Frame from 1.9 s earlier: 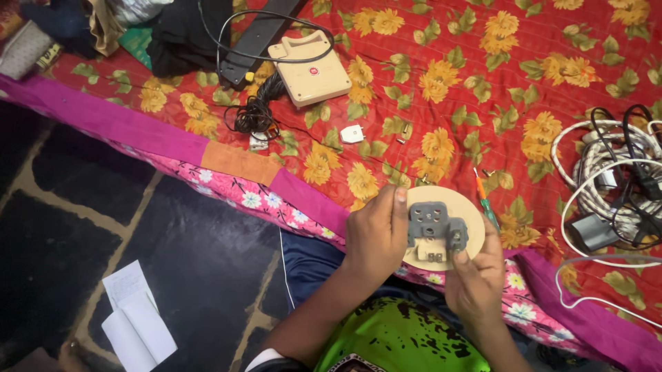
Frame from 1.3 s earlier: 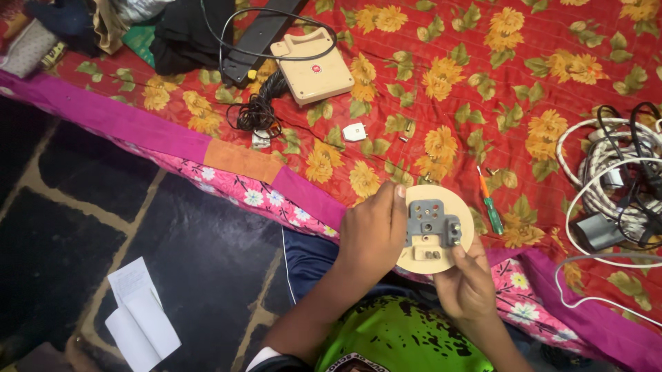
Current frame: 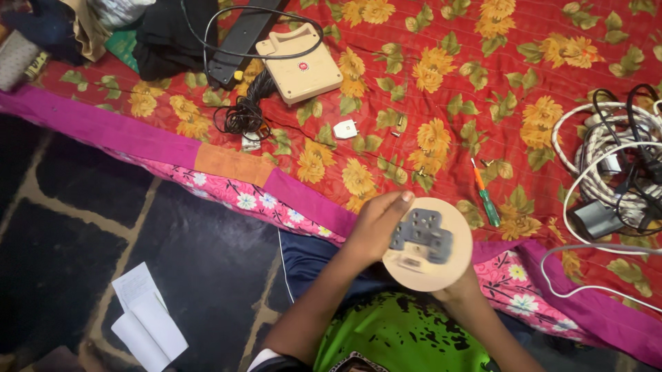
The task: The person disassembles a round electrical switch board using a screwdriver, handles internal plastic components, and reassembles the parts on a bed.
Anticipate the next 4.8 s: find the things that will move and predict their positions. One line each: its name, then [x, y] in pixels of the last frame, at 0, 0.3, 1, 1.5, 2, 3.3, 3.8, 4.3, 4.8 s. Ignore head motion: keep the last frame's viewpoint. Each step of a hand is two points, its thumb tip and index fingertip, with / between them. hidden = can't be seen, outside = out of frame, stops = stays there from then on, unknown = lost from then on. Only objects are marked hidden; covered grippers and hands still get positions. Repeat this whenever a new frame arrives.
round beige switch board: [426, 244] [388, 218] [406, 219] [415, 227] [406, 215] [398, 214] [446, 203] [442, 205] [407, 197]
left hand: [411, 192]/[419, 212] [404, 207]/[410, 227] [420, 222]/[424, 240] [366, 192]/[388, 178] [375, 203]/[402, 170] [364, 197]/[394, 168] [410, 211]/[396, 157] [425, 220]/[414, 166] [389, 186]/[390, 171]
right hand: [439, 230]/[418, 217] [407, 241]/[406, 228] [421, 225]/[419, 208] [438, 227]/[435, 211] [421, 226]/[446, 183] [409, 237]/[413, 210] [469, 234]/[458, 196] [469, 230]/[455, 199] [462, 204]/[467, 188]

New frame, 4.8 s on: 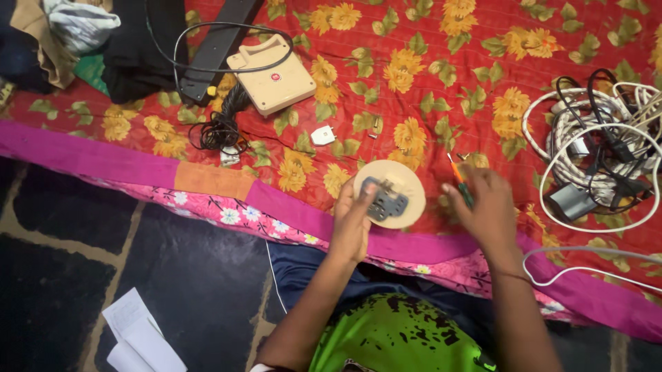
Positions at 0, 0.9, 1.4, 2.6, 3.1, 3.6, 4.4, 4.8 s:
round beige switch board: [389, 194] [384, 175] [387, 175] [388, 178] [390, 181] [369, 176] [337, 182] [345, 189]
orange and green screwdriver: [461, 184] [391, 195] [395, 190] [398, 194] [396, 198] [452, 190] [450, 200] [450, 200]
left hand: [369, 185]/[370, 170] [359, 175]/[367, 169] [362, 175]/[370, 170] [362, 174]/[371, 168] [364, 176]/[373, 170] [343, 174]/[358, 166] [319, 177]/[339, 172] [313, 168]/[354, 168]
right hand: [444, 196]/[448, 179] [404, 218]/[405, 201] [401, 213]/[402, 198] [399, 213]/[403, 198] [394, 217]/[399, 201] [449, 206]/[458, 191] [481, 221]/[481, 205] [403, 200]/[402, 187]

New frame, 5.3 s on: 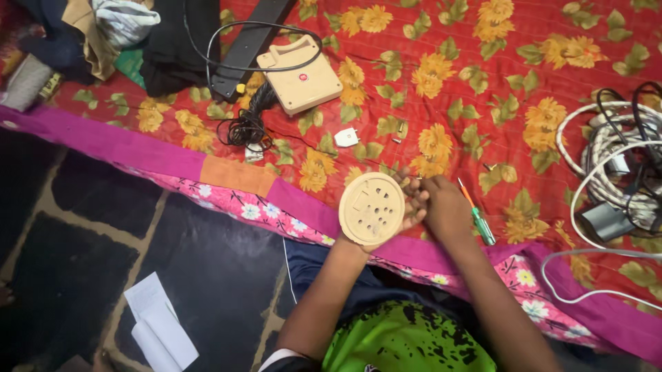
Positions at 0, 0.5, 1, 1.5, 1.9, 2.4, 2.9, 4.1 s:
round beige switch board: [371, 209] [370, 212] [380, 216] [408, 208] [439, 201] [437, 203] [440, 205] [424, 200]
small brass terminal pin: [420, 181] [392, 220] [387, 222] [417, 222] [442, 222] [473, 222] [438, 219] [422, 219]
left hand: [373, 176]/[406, 172] [368, 174]/[404, 170] [374, 179]/[408, 180] [366, 178]/[404, 180] [405, 193]/[412, 180] [398, 196]/[406, 184] [403, 205]/[410, 190] [395, 213]/[399, 195]
right hand: [422, 193]/[419, 183] [406, 233]/[404, 217] [390, 230]/[392, 219] [410, 221]/[410, 206] [460, 205]/[454, 190] [478, 228]/[488, 220] [442, 227]/[448, 218] [426, 217]/[431, 216]

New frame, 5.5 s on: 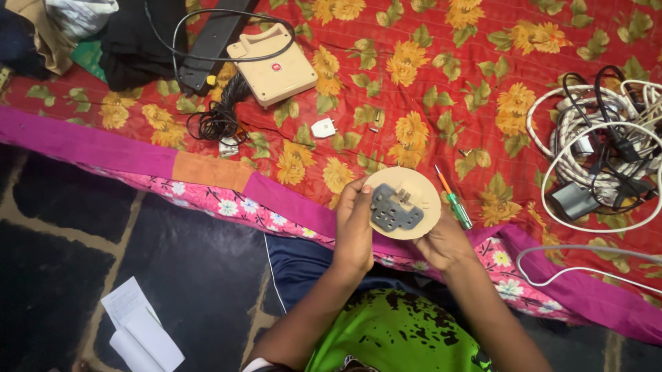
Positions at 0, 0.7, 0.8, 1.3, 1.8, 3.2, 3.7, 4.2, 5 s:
round beige switch board: [401, 204] [408, 211] [409, 212] [401, 209] [405, 212] [404, 213] [402, 213] [390, 184] [395, 192]
left hand: [366, 187]/[375, 180] [371, 184]/[381, 176] [373, 186]/[383, 176] [367, 181]/[376, 173] [371, 185]/[381, 179] [375, 180]/[381, 182] [374, 179]/[383, 183] [360, 170]/[369, 164] [360, 177]/[370, 176]
right hand: [410, 205]/[404, 188] [412, 214]/[395, 204] [412, 217]/[394, 207] [463, 230]/[394, 204] [456, 220]/[404, 195] [406, 209]/[395, 194] [400, 215]/[398, 191] [430, 186]/[418, 178] [402, 211]/[400, 196]

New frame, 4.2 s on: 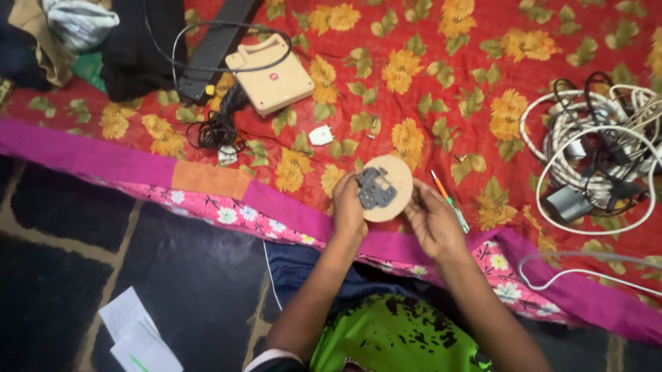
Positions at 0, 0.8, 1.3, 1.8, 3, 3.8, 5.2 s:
round beige switch board: [384, 188] [388, 195] [392, 196] [389, 195] [390, 198] [401, 210] [473, 289]
left hand: [354, 175]/[362, 169] [354, 181]/[364, 180] [358, 184]/[369, 179] [360, 183]/[370, 179] [373, 182]/[379, 185] [374, 185]/[384, 191] [433, 339]/[419, 336]
right hand: [423, 189]/[410, 181] [395, 212]/[393, 198] [398, 212]/[398, 201] [394, 213]/[398, 200] [401, 210]/[413, 194] [405, 220]/[409, 174] [481, 335]/[499, 324]

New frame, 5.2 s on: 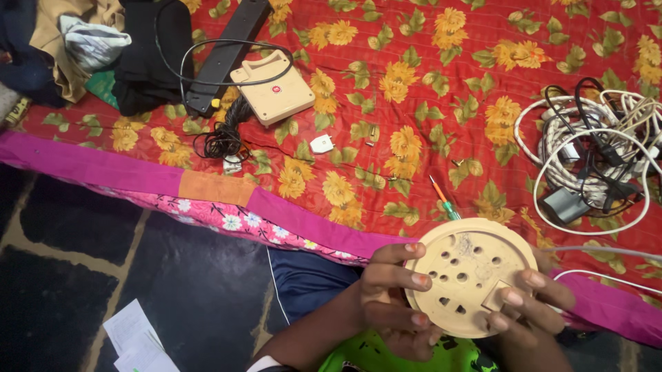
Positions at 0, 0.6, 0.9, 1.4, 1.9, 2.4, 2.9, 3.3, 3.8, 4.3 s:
round beige switch board: [471, 277] [428, 252] [411, 232] [398, 222] [372, 206] [365, 202] [383, 205] [414, 229] [409, 226] [388, 192]
small brass terminal pin: [457, 162] [457, 162] [457, 162] [457, 162] [457, 162] [453, 166] [429, 197] [447, 178] [437, 178] [430, 167]
left hand: [433, 327]/[418, 320] [383, 230]/[406, 227] [389, 223]/[402, 222] [378, 219]/[390, 217] [358, 213]/[359, 201] [357, 215]/[352, 199] [365, 213]/[362, 194] [401, 238]/[390, 232] [382, 210]/[359, 172] [364, 198]/[369, 189]
right hand: [481, 323]/[498, 312] [449, 267]/[468, 272] [424, 236]/[432, 236] [412, 235]/[409, 222] [448, 229]/[449, 216] [456, 171]/[455, 164] [429, 203]/[425, 199] [455, 186]/[447, 180] [443, 186]/[437, 179] [431, 171]/[427, 166]

